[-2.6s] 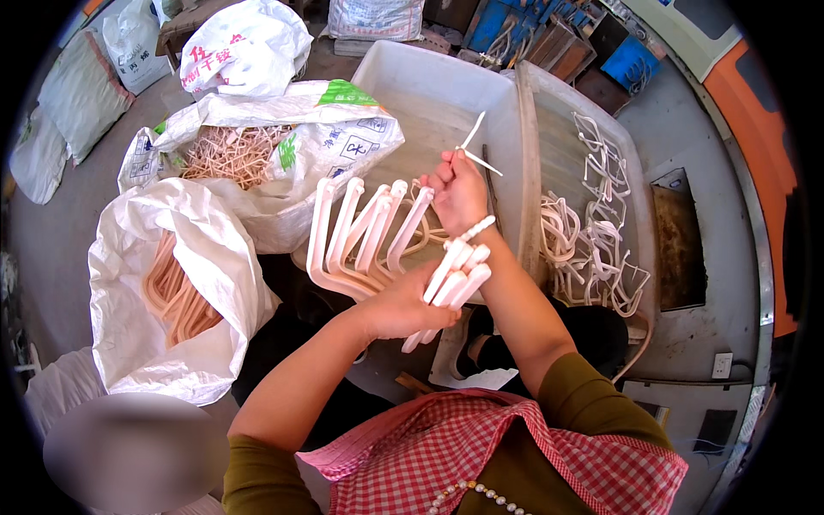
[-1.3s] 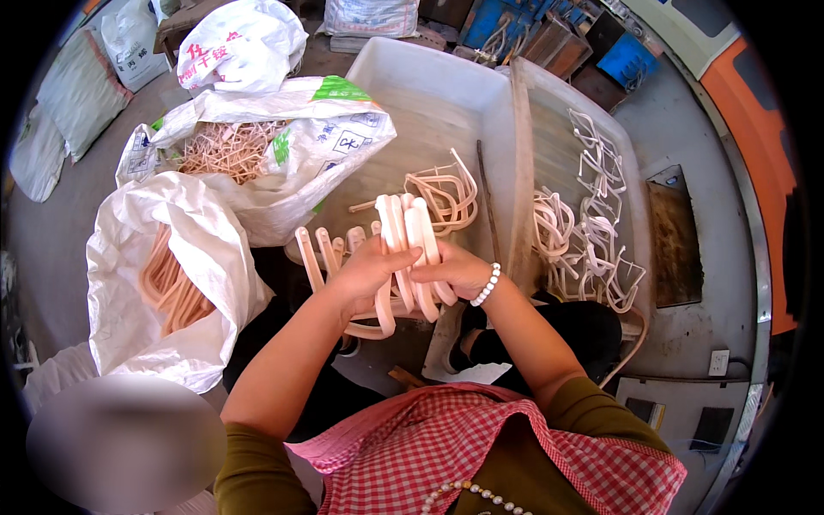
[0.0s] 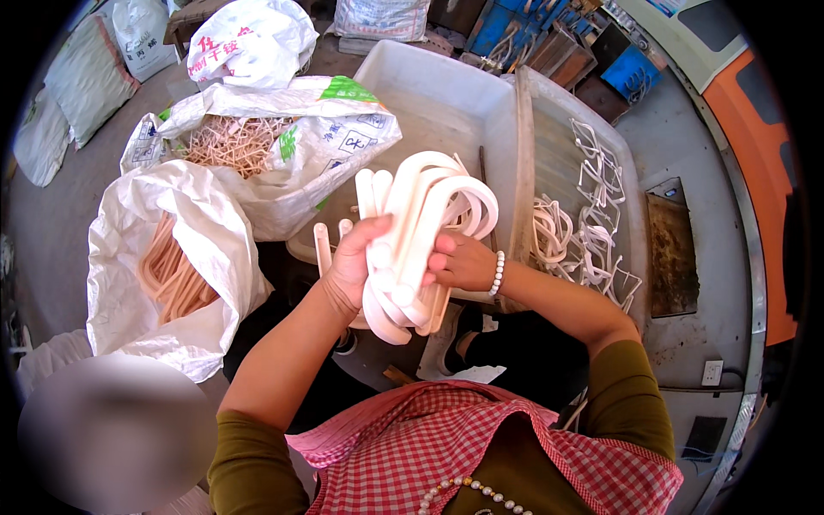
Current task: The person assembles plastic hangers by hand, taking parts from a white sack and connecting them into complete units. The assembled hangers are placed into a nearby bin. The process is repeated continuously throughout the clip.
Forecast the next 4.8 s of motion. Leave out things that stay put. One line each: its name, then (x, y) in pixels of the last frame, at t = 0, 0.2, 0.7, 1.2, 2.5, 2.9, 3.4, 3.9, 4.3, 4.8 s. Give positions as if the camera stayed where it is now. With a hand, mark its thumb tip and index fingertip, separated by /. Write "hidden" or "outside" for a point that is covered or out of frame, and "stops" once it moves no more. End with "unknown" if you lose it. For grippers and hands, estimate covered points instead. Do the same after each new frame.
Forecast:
bundle of pink plastic handles: (409, 238) (395, 234) (430, 299) (400, 226) (105, 272) (148, 226) (154, 244) (170, 218) hidden hidden
white woven sack of handles: (171, 267) (171, 267) (171, 267) (171, 267) (171, 295) (123, 269) (129, 260) (154, 254) (157, 258) (161, 264)
left hand: (376, 208)/(437, 218) (406, 231)/(435, 218) (465, 317)/(474, 312) (431, 240)/(436, 228) (83, 253)/(88, 255) (38, 251)/(38, 251) (42, 236)/(39, 237) (165, 218)/(151, 215) (188, 226)/(161, 194) (173, 234)/(164, 224)
right hand: (434, 273)/(422, 264) (438, 271)/(420, 251) (461, 282)/(420, 274) (432, 209)/(411, 209) (104, 312)/(98, 287) (149, 278)/(144, 272) (180, 277)/(183, 269) (196, 179)/(203, 156) (167, 162)/(165, 160) (365, 187)/(358, 181)

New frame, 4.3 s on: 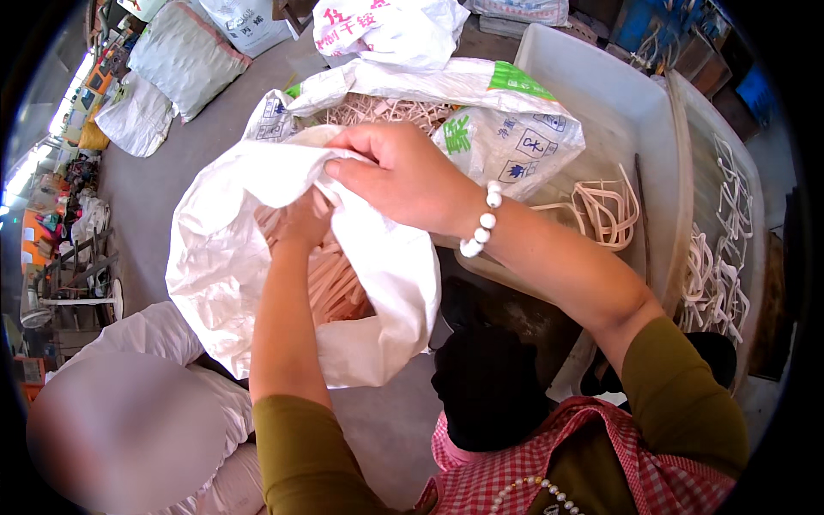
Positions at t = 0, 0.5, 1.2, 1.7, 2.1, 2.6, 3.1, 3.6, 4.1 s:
white woven sack of handles: (303, 257) (305, 261) (305, 261) (305, 261) (310, 250) (296, 239) stops
bundle of pink plastic handles: hidden hidden hidden hidden hidden (581, 228) (575, 241) (609, 223) (603, 237)
left hand: (337, 217)/(301, 178) (317, 224)/(305, 209) (321, 227)/(317, 229) (280, 238)/(275, 236) (230, 215)/(223, 218) (563, 309)/(557, 279) (575, 325)/(572, 300) (620, 256)/(596, 217) (612, 214)/(592, 192)
right hand: (335, 164)/(328, 158) (566, 212)/(554, 201) (600, 294)/(594, 292) (594, 300)/(589, 297) (592, 288)/(589, 288) (580, 261)/(581, 242) (565, 276)/(570, 270) (586, 282)/(588, 269) (612, 263)/(608, 262)

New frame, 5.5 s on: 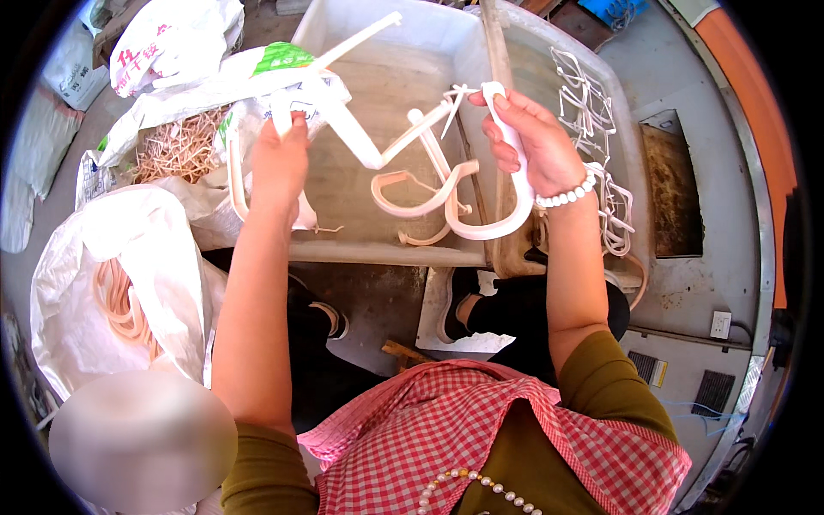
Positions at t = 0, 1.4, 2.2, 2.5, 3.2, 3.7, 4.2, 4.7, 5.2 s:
bundle of pink plastic handles: (283, 135) (296, 161) (296, 167) (326, 169) (364, 190) (355, 237) (361, 246) (333, 220) (343, 222)
pink U-shaped plastic handle: (418, 206) (476, 160) (439, 230) (408, 250) hidden hidden hidden hidden hidden
pink U-shaped plastic handle: hidden hidden (423, 201) (423, 201) (423, 201) (423, 201) (423, 201) (419, 210) (489, 126)
thin plastic sprue: (453, 103) (399, 112) (428, 44) (406, 58) (391, 136) (409, 100) hidden hidden hidden
thin plastic sprue: hidden hidden hidden hidden hidden hidden (429, 146) (429, 146) (434, 108)
left hand: (304, 118)/(307, 119) (312, 126)/(317, 120) (285, 108)/(304, 112) (325, 118)/(353, 124) (432, 244)/(430, 208) (413, 313)/(415, 291) (400, 246)/(391, 242) (372, 215)/(359, 219) (370, 187)/(362, 192)
right hand: (500, 103)/(474, 104) (419, 142)/(424, 149) (514, 80)/(478, 76) (484, 92)/(452, 90) (379, 121)/(375, 122) (411, 109)/(411, 123) outside/(344, 7) (414, 223)/(416, 218) (515, 114)/(498, 110)

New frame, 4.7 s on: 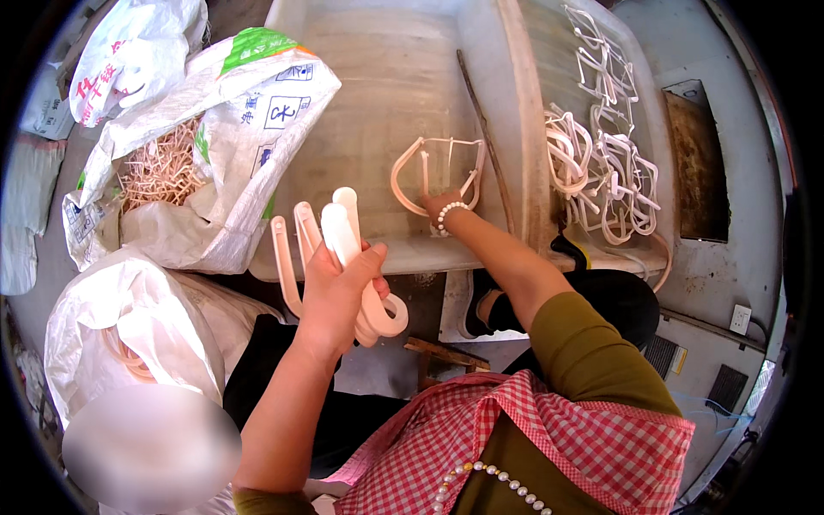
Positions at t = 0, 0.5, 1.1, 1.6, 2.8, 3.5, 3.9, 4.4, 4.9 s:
bundle of pink plastic handles: (337, 264) (349, 254) (325, 250) (339, 334) (272, 279) (192, 245) (324, 260) (368, 278) (386, 272)
pink U-shaped plastic handle: (435, 193) (529, 127) (460, 295) (428, 492) (425, 378) (311, 331) hidden hidden hidden
pink U-shaped plastic handle: hidden hidden (441, 209) (503, 215) (630, 147) (676, 155) (581, 297) (470, 325) hidden
thin plastic sprue: (451, 145) (459, 111) (389, 196) (436, 233) (568, 136) (686, 128) (683, 171) (394, 146) (388, 165)
left hand: (385, 245)/(369, 247) (378, 210)/(369, 211) (313, 207)/(300, 184) (259, 363)/(268, 272) (352, 311)/(342, 275) (227, 236)/(212, 208) (299, 222)/(301, 184) (332, 294)/(348, 220) (458, 331)/(452, 286)
right hand: (431, 209)/(433, 202) (565, 114)/(542, 106) (431, 289)/(428, 253) (456, 156)/(481, 140) (551, 130)/(537, 142) (627, 229)/(619, 220) (692, 176)/(646, 219) (505, 147)/(459, 168) (410, 170)/(408, 144)

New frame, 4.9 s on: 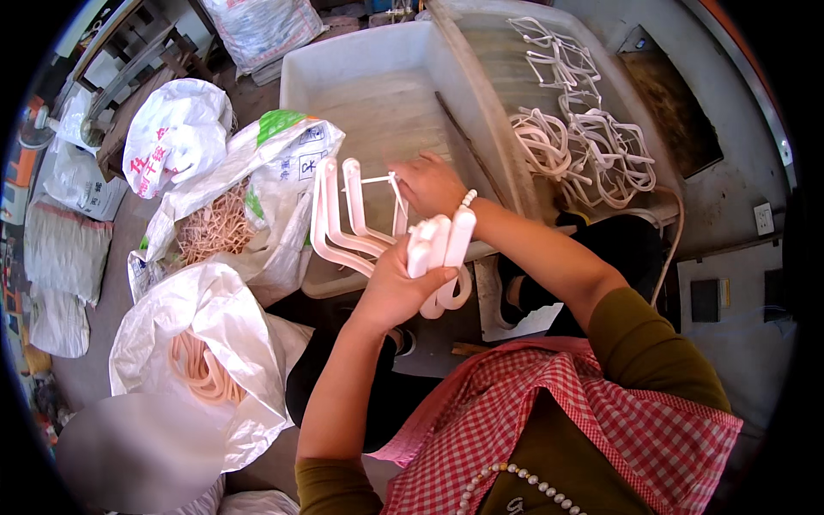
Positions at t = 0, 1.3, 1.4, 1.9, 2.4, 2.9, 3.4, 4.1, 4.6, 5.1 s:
bundle of pink plastic handles: (393, 238) (354, 243) (370, 256) (362, 248) (364, 255) (325, 226) (334, 239) (312, 228) (337, 237) (341, 253)
pink U-shaped plastic handle: hidden (400, 206) (411, 188) (413, 217) (420, 279) (341, 203) (386, 215) (377, 181) (393, 215) (368, 222)
thin plastic sprue: (386, 182) (445, 61) (460, 39) (417, 100) (418, 201) (396, 116) (378, 124) (441, 147) outside hidden
left hand: (455, 270)/(444, 242) (425, 262)/(414, 241) (420, 259)/(409, 247) (404, 246)/(401, 229) (391, 236)/(388, 223) (400, 257)/(388, 236) (369, 233)/(352, 216) (376, 243)/(354, 222) (353, 224)/(344, 211) (349, 222)/(349, 209)
right hand: (402, 182)/(396, 165) (456, 70)/(454, 86) (462, 49)/(448, 61) (421, 100)/(400, 120) (384, 207)/(365, 191) (417, 145)/(416, 169) (443, 170)/(430, 154) (432, 152)/(427, 162) outside (341, 186)/(342, 189)

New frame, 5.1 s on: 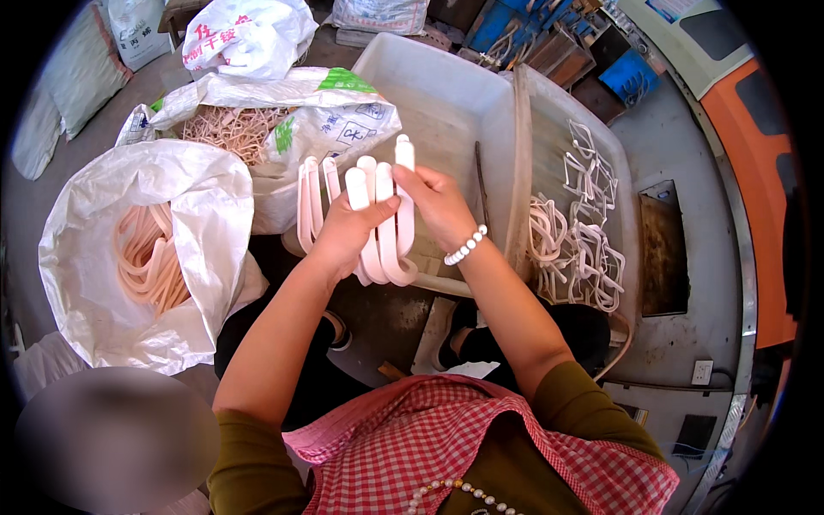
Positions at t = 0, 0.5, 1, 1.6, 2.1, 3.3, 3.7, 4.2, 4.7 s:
white woven sack of handles: (148, 254) (148, 254) (148, 254) (148, 254) (148, 254) (148, 254) (148, 254) (159, 308) (133, 308)
bundle of pink plastic handles: (363, 219) (383, 223) (378, 233) (355, 242) (435, 277) (364, 358) hidden (183, 298) (127, 316)
pink U-shaped plastic handle: (404, 206) (480, 282) hidden hidden hidden hidden hidden hidden hidden
left hand: (393, 196)/(394, 186) (361, 164)/(385, 176) (394, 180)/(391, 184) (382, 179)/(381, 193) (410, 242)/(441, 233) (441, 379)/(431, 336) (151, 357)/(124, 377) (152, 404)/(146, 400) (127, 421)/(107, 413)
right hand: (404, 163)/(394, 167) (556, 149)/(550, 162) (435, 208)/(430, 185) (451, 250)/(457, 234) (450, 293)/(444, 289) (414, 366)/(395, 326) (165, 315)/(142, 261) (238, 333)/(226, 320) (243, 243)/(241, 230)

